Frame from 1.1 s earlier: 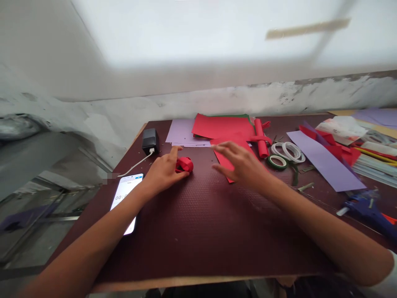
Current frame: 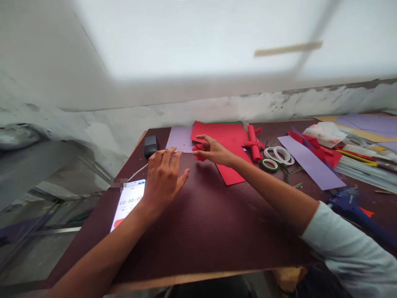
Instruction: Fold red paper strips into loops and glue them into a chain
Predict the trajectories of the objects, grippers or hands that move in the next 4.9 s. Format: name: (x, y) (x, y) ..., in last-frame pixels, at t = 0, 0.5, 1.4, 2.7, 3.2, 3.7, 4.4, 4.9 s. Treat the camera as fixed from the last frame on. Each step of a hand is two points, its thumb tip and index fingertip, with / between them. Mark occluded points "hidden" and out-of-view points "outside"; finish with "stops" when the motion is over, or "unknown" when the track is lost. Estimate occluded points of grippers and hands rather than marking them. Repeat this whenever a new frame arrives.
red paper loop chain: (200, 151) (203, 161) stops
red paper sheet: (233, 167) (233, 167) (238, 185) (237, 237) (218, 232) (210, 217) (207, 209) (210, 211)
left hand: (186, 167)/(185, 152) (205, 192)/(203, 185) (217, 215)/(221, 197) (202, 255)/(210, 241) (184, 253)/(190, 249) (177, 231)/(180, 207) (185, 231)/(196, 212) (227, 279)/(221, 220)
right hand: (193, 152)/(193, 138) (204, 147)/(205, 134) (244, 243)/(233, 208) (286, 267)/(263, 248) (272, 251)/(258, 245) (254, 219)/(253, 216) (249, 212)/(247, 207) (248, 212)/(244, 208)

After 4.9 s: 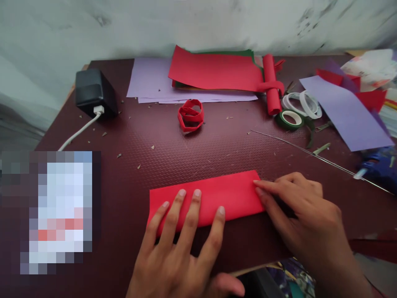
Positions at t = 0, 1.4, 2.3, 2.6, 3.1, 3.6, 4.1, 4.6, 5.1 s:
red paper sheet: (207, 201) (203, 203) (204, 202) (209, 199) (209, 198) (208, 200) (209, 202) (208, 189) (202, 146)
right hand: (260, 191)/(254, 186) (258, 189)/(253, 181) (256, 188)/(251, 182) (244, 205)/(237, 199) (227, 212)/(215, 209) (224, 212)/(213, 208) (237, 209)/(226, 200) (213, 206)/(200, 180) (218, 152)/(205, 139)

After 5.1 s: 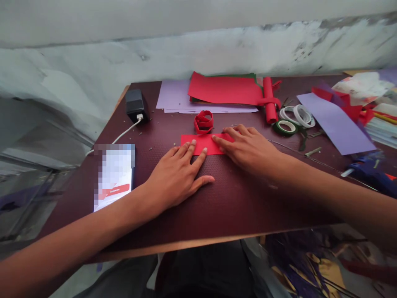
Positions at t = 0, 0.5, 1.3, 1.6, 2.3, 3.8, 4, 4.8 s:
red paper sheet: (211, 144) (212, 142) (212, 143) (209, 143) (207, 159) (205, 153) stops
left hand: (213, 178)/(204, 150) (203, 175)/(192, 152) (195, 165)/(191, 160) (190, 156)/(194, 129) (201, 183)/(202, 168) (219, 210)/(212, 171) (220, 215)/(212, 171) (221, 221)/(212, 171)
right hand: (224, 149)/(213, 140) (239, 145)/(234, 127) (226, 148)/(219, 131) (235, 141)/(227, 144) (232, 173)/(233, 178) (226, 157)/(236, 163) (225, 157)/(235, 163) (225, 159)/(238, 163)

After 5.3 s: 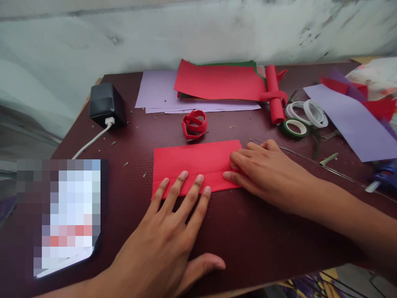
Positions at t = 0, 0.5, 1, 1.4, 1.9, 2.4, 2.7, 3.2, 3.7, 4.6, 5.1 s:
red paper sheet: (199, 167) (199, 168) (202, 167) (199, 168) (198, 170) (198, 169) (198, 166) (201, 176) stops
left hand: (223, 259)/(210, 191) (221, 252)/(211, 191) (220, 251)/(212, 192) (217, 262)/(195, 195) (184, 224)/(158, 206) (224, 260)/(209, 197) (223, 249)/(211, 193) (223, 256)/(210, 195) (221, 251)/(205, 196) (219, 255)/(205, 197) (221, 258)/(207, 198)
right hand: (226, 173)/(239, 174) (218, 183)/(230, 171) (244, 180)/(250, 168) (222, 188)/(231, 193) (223, 190)/(232, 195) (221, 159)/(214, 142) (216, 157)/(208, 136) (226, 164)/(223, 169) (229, 176)/(223, 174) (232, 178)/(220, 179) (228, 179)/(217, 175)

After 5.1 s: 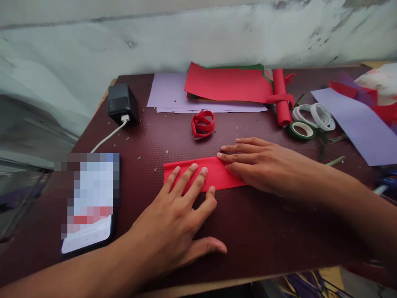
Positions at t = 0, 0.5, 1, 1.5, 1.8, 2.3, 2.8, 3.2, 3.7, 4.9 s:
red paper sheet: (209, 174) (208, 174) (214, 172) (207, 175) (208, 174) (213, 174) (213, 174) (214, 173) (216, 181) (219, 176)
left hand: (226, 248)/(213, 194) (226, 246)/(212, 195) (224, 245)/(213, 193) (226, 244)/(213, 194) (221, 243)/(213, 191) (215, 239)/(214, 190) (213, 230)/(205, 180) (202, 192)/(202, 180) (191, 182)/(200, 181) (204, 197)/(200, 183)
right hand: (234, 175)/(223, 172) (224, 171)/(215, 165) (256, 156)/(261, 163) (210, 173)/(200, 161) (217, 169)/(213, 162) (230, 157)/(242, 157) (232, 164)/(227, 160) (229, 166)/(222, 156) (234, 170)/(233, 176) (250, 167)/(254, 165)

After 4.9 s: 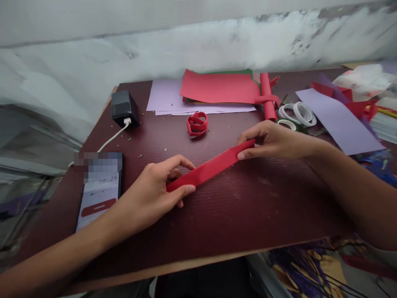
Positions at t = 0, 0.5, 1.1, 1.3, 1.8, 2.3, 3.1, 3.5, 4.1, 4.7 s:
red paper sheet: (211, 167) (217, 163) (220, 161) (220, 159) (217, 179) (218, 188) (220, 191) (220, 190) (217, 190) (210, 165)
left hand: (198, 185)/(195, 174) (203, 191)/(194, 168) (192, 174)/(195, 166) (186, 174)/(193, 156) (209, 210)/(205, 206) (224, 249)/(221, 204) (216, 240)/(222, 197) (211, 224)/(218, 201) (221, 254)/(220, 198) (200, 191)/(206, 190)
right hand: (237, 158)/(242, 158) (248, 141)/(238, 136) (249, 147)/(246, 146) (243, 146)/(239, 142) (228, 146)/(220, 139) (224, 150)/(219, 144) (218, 171)/(208, 156) (225, 157)/(214, 157) (230, 170)/(222, 159) (223, 172)/(226, 168)

